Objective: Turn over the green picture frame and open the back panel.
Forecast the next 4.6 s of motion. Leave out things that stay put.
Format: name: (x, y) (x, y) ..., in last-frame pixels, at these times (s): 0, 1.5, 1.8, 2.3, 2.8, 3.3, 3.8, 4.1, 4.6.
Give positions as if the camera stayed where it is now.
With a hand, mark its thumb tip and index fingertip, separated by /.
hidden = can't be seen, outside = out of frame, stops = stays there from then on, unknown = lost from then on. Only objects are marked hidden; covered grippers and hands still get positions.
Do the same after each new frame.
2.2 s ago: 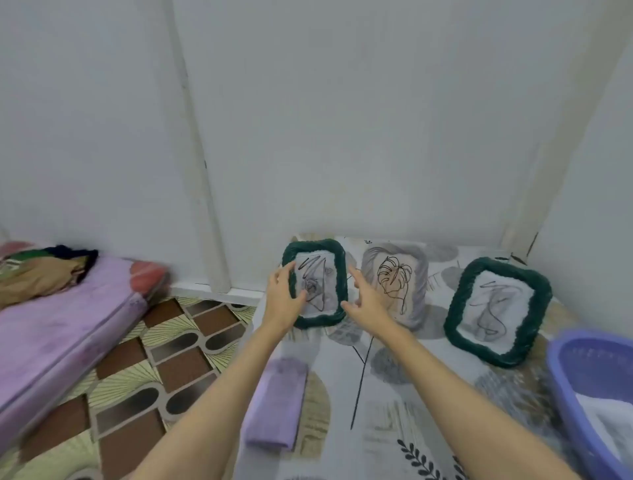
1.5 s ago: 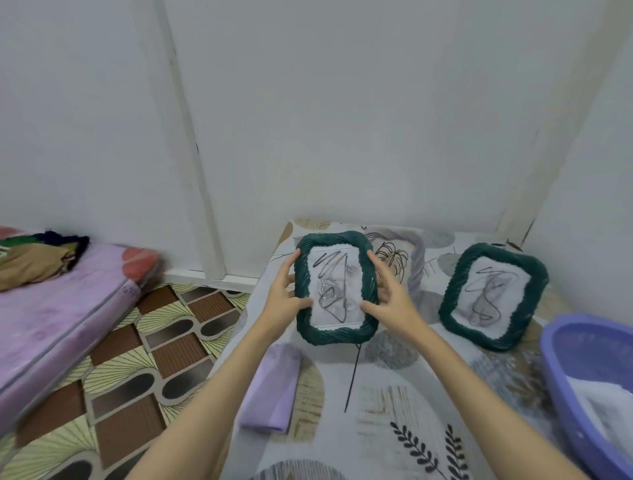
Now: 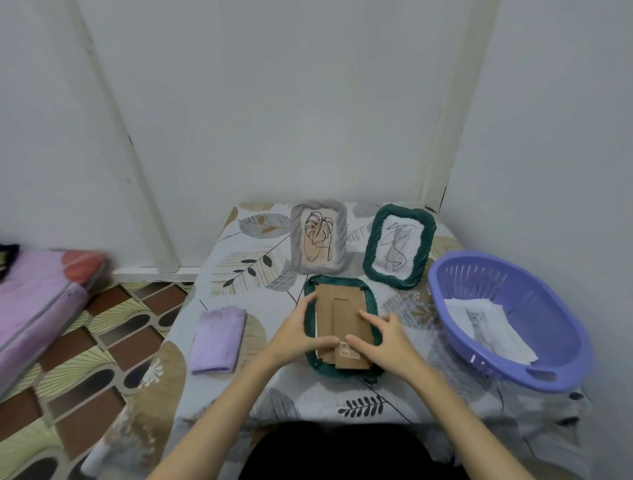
green picture frame: (342, 329) (343, 350) (344, 349) (341, 347) (341, 347) (338, 342) (337, 338) (338, 338) (329, 339)
brown cardboard back panel: (342, 325) (342, 347) (343, 346) (341, 345) (340, 344) (338, 339) (337, 334) (337, 335) (329, 336)
left hand: (339, 338)/(318, 292) (317, 304)/(317, 297) (321, 303)/(318, 301) (320, 301)/(317, 301) (321, 301)/(316, 298) (325, 376)/(318, 330) (329, 388)/(315, 367) (327, 385)/(317, 367) (318, 390)/(314, 372)
right hand: (346, 336)/(360, 308) (353, 302)/(351, 295) (352, 301)/(350, 296) (352, 298)/(350, 295) (350, 301)/(353, 292) (352, 381)/(352, 335) (358, 387)/(362, 361) (355, 386)/(361, 367) (349, 385)/(354, 373)

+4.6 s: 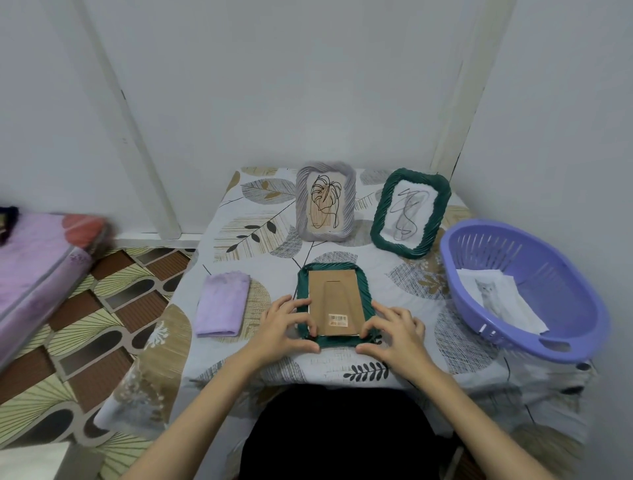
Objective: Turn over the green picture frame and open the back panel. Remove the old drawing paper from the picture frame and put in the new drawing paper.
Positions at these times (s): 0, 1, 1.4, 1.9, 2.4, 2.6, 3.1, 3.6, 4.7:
brown cardboard back panel: (336, 302) (330, 298) (335, 289) (378, 280) (395, 303) (389, 301) (393, 304) stops
white paper with gray sketch: hidden hidden (319, 292) (319, 292) (319, 292) (319, 292) (323, 291) (326, 292) (456, 287)
purple plastic basket: (523, 289) (523, 289) (523, 289) (523, 289) (523, 289) (523, 289) (523, 289) (523, 289) (542, 283)
left hand: (325, 354)/(320, 336) (301, 299)/(306, 296) (304, 308)/(308, 296) (302, 309)/(307, 296) (302, 309)/(307, 296) (297, 308)/(302, 294) (319, 308)/(303, 284) (319, 305)/(317, 279) (450, 314)/(427, 282)
right hand: (356, 350)/(361, 339) (325, 303)/(351, 300) (330, 295)/(356, 290) (371, 290)/(395, 284) (386, 317)/(412, 311) (376, 313)/(405, 310) (339, 314)/(345, 293) (338, 317)/(343, 293) (487, 289)/(477, 262)

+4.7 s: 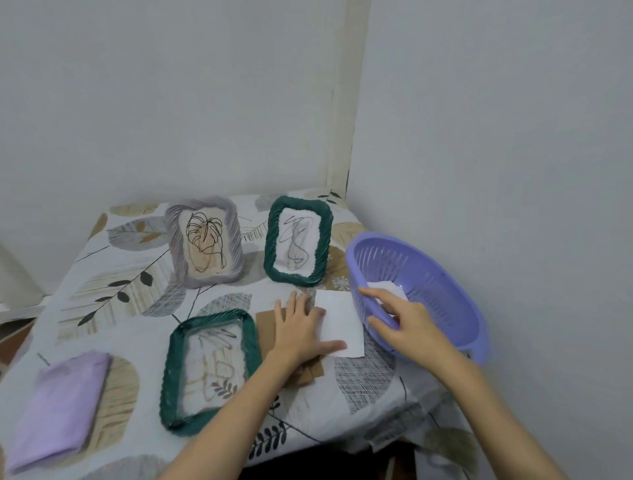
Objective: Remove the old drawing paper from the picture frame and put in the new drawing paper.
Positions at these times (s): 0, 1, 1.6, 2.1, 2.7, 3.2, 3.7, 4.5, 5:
white paper with cat drawing: (387, 294) (387, 294) (388, 318) (385, 309) (289, 294) (190, 350) (187, 374) (177, 384) (171, 389)
purple plastic basket: (416, 297) (403, 304) (402, 308) (400, 307) (407, 308) stops
left hand: (347, 343)/(324, 310) (337, 293)/(341, 278) (353, 331)/(343, 285) (351, 323)/(343, 284) (276, 287)/(281, 265) (186, 351)/(183, 330) (189, 389)/(192, 348) (192, 397)/(198, 357) (194, 401)/(196, 357)
right hand: (370, 316)/(356, 289) (346, 333)/(345, 300) (393, 337)/(410, 284) (403, 299)/(403, 301) (282, 305)/(281, 293) (227, 356)/(228, 318) (228, 379)/(225, 341) (222, 377)/(222, 335) (221, 387)/(226, 340)

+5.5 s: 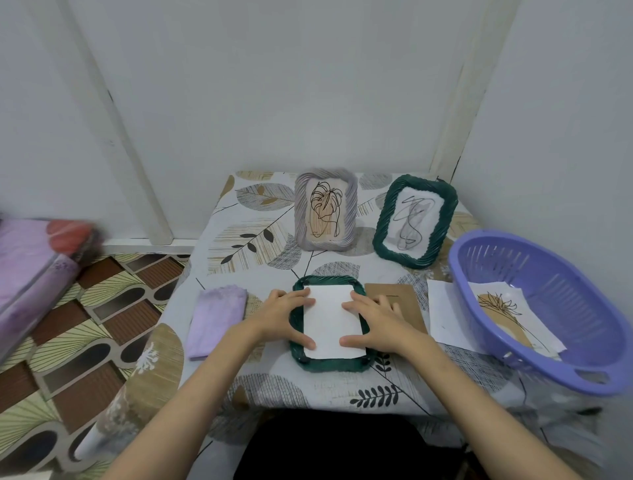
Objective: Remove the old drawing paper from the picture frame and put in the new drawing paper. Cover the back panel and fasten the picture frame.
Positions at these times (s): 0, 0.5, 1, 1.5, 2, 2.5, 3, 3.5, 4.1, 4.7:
brown cardboard back panel: (398, 313) (398, 313) (400, 308) (380, 294) (337, 322) (334, 321) (332, 322) (332, 321) (334, 322) (336, 325)
left hand: (316, 345)/(315, 296) (313, 345)/(313, 300) (315, 347)/(314, 301) (315, 346)/(315, 301) (306, 345)/(302, 299) (305, 338)/(308, 292) (306, 338)/(310, 295) (310, 330)/(310, 294) (312, 342)/(309, 296) (331, 340)/(326, 294)
right hand: (339, 339)/(341, 301) (353, 310)/(363, 280) (388, 308)/(416, 298) (367, 295)/(381, 268) (326, 318)/(340, 294) (323, 316)/(338, 296) (318, 317)/(336, 299) (315, 321)/(335, 300) (353, 329)/(341, 304) (359, 339)/(348, 309)

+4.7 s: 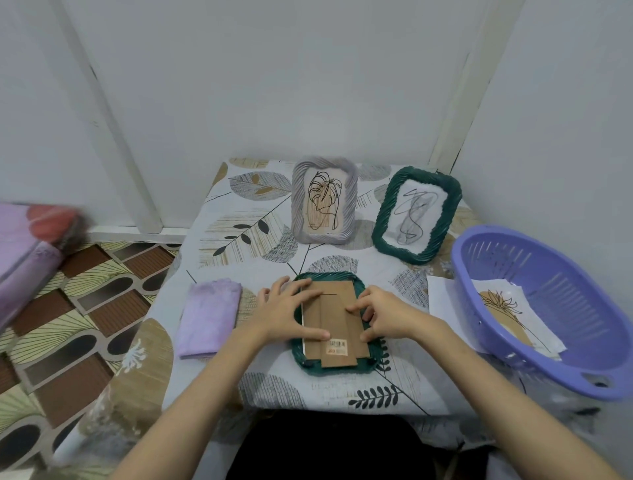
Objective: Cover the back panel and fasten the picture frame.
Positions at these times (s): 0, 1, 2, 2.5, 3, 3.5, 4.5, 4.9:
left hand: (330, 339)/(323, 290) (328, 336)/(322, 289) (318, 292)/(310, 277) (317, 292)/(310, 272) (340, 346)/(332, 306) (338, 349)/(330, 308) (339, 351)/(331, 308) (343, 350)/(331, 308)
right hand: (358, 337)/(346, 305) (342, 294)/(345, 271) (333, 311)/(335, 289) (332, 310)/(335, 289) (367, 348)/(358, 325) (365, 363)/(357, 333) (366, 352)/(354, 331) (347, 359)/(342, 327)

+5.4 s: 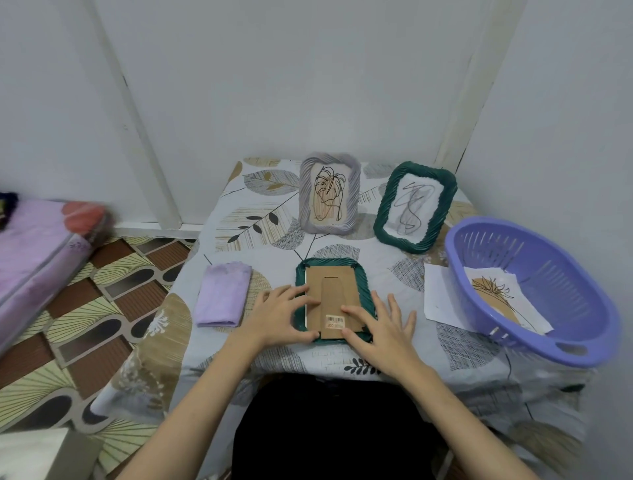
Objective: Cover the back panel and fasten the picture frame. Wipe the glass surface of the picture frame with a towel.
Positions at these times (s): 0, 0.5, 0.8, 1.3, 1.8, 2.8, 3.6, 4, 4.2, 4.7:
green picture frame: (334, 301) (334, 298) (330, 297) (333, 298) (328, 275) (339, 298) (343, 306) (343, 306) (343, 306) (342, 293)
brown cardboard back panel: (333, 301) (334, 300) (333, 300) (333, 301) (325, 282) hidden hidden hidden hidden hidden
folded lilac towel: (224, 294) (224, 294) (224, 294) (224, 294) hidden hidden (286, 273) (338, 280) (344, 281) (350, 291)
left hand: (318, 336)/(319, 299) (316, 319)/(318, 296) (316, 330)/(316, 297) (318, 315)/(302, 279) (307, 280)/(301, 239) (315, 305)/(308, 277) (283, 254)/(286, 256) (337, 266)/(332, 249) (350, 266)/(335, 249) (322, 311)/(311, 270)
right hand: (342, 330)/(343, 307) (345, 330)/(344, 306) (345, 331)/(343, 306) (345, 331)/(342, 306) (339, 292)/(341, 262) (366, 316)/(370, 289) (338, 283)/(337, 261) (356, 262)/(338, 258) (350, 273)/(351, 251) (354, 303)/(349, 277)

